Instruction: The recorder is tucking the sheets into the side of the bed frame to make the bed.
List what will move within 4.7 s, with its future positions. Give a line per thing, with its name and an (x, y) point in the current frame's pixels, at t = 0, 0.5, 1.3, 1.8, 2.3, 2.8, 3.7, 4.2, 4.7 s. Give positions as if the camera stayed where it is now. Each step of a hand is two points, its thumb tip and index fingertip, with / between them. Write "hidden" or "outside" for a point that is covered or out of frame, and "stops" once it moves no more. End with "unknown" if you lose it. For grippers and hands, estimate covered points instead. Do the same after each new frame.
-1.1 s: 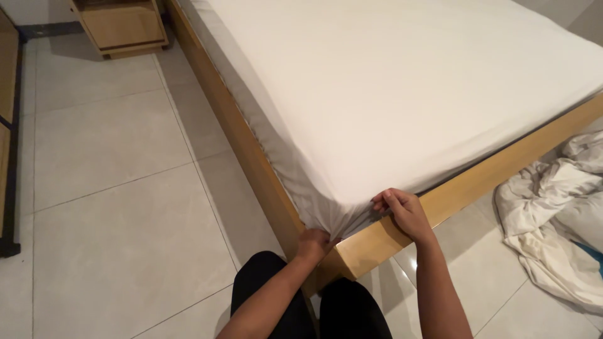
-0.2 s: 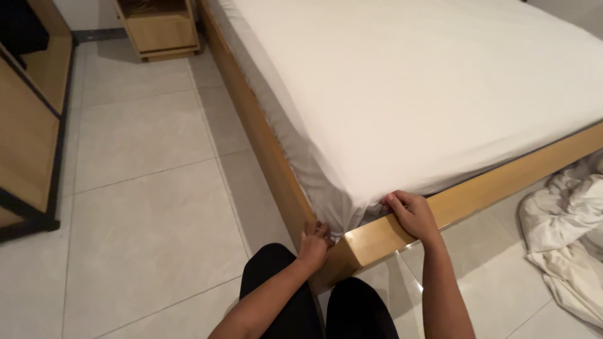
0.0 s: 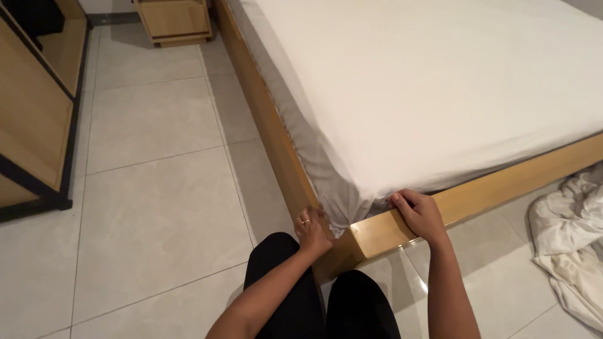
white fitted bed sheet: (405, 85) (402, 80) (410, 70) (392, 62) (392, 62) (392, 62) (392, 62) (392, 62) outside
left hand: (332, 240)/(318, 211) (338, 238)/(312, 208) (316, 213)/(307, 172) (319, 207)/(310, 187) (287, 147)/(293, 146) (262, 97)/(259, 102) (185, 22)/(183, 30) outside outside
right hand: (395, 195)/(390, 199) (384, 207)/(382, 209) (390, 195)/(392, 199) (400, 210)/(406, 212) (371, 193)/(375, 206) (351, 103)/(354, 109) (241, 13)/(262, 6) outside outside

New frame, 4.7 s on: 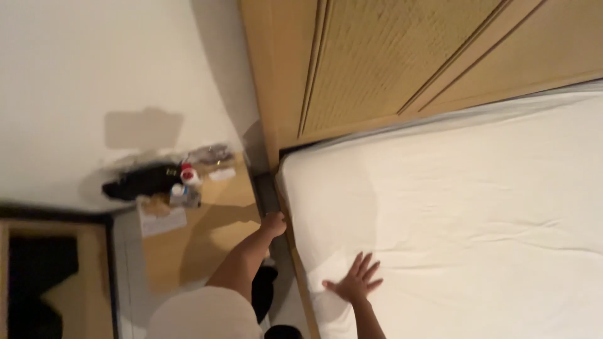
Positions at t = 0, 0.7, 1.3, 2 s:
white fitted bed sheet: (452, 231) (472, 222) (511, 306) (497, 284)
left hand: (284, 223)/(282, 218) (300, 220)/(293, 210) (313, 222)/(308, 210) (326, 239)/(319, 240)
right hand: (321, 285)/(363, 254) (344, 257)/(394, 252) (335, 254)/(365, 259) (363, 298)/(351, 290)

